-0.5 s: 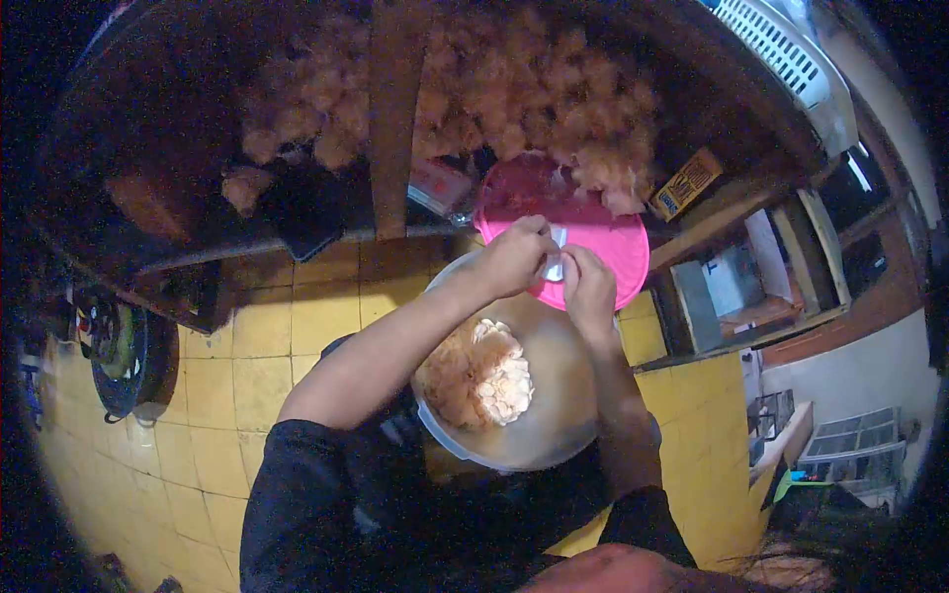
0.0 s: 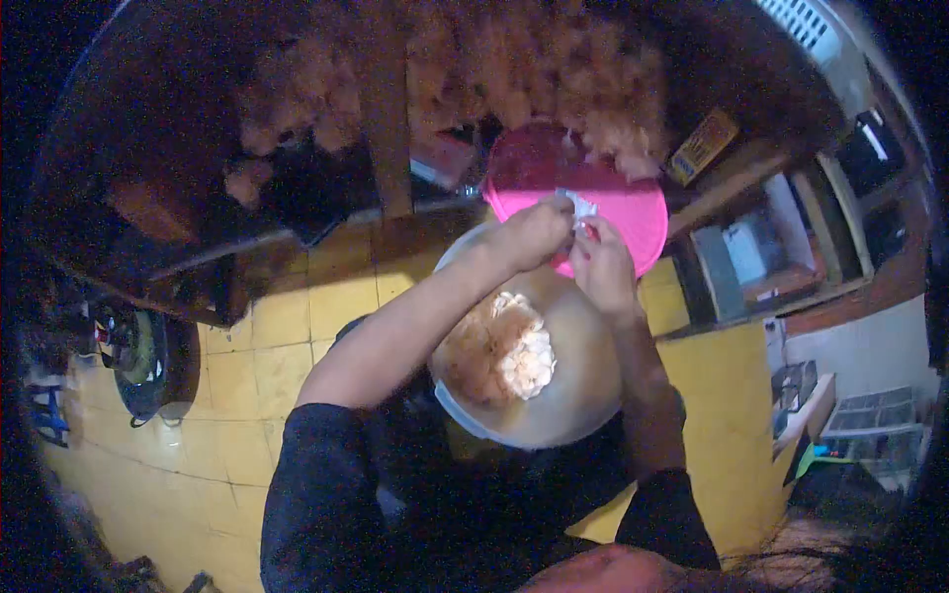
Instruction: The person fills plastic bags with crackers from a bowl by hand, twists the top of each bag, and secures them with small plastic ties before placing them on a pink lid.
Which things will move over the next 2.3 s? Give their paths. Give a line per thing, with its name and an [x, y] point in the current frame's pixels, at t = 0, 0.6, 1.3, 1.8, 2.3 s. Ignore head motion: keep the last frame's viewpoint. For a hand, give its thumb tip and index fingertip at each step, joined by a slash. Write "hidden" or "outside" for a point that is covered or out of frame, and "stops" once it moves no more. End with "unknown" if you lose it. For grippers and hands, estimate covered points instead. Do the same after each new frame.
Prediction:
pack of plastic bags with red label: [580, 212] [552, 213] stops
clear empty plastic bag: hidden [614, 243] [595, 245] [546, 293] hidden
left hand: [560, 239]/[566, 229] [543, 217]/[547, 206] [583, 267]/[569, 265] [545, 267]/[526, 267] [497, 275]/[501, 249]
right hand: [584, 237]/[581, 224] [657, 233]/[646, 228] [623, 242]/[618, 246] [548, 294]/[545, 311] [524, 335]/[529, 334]

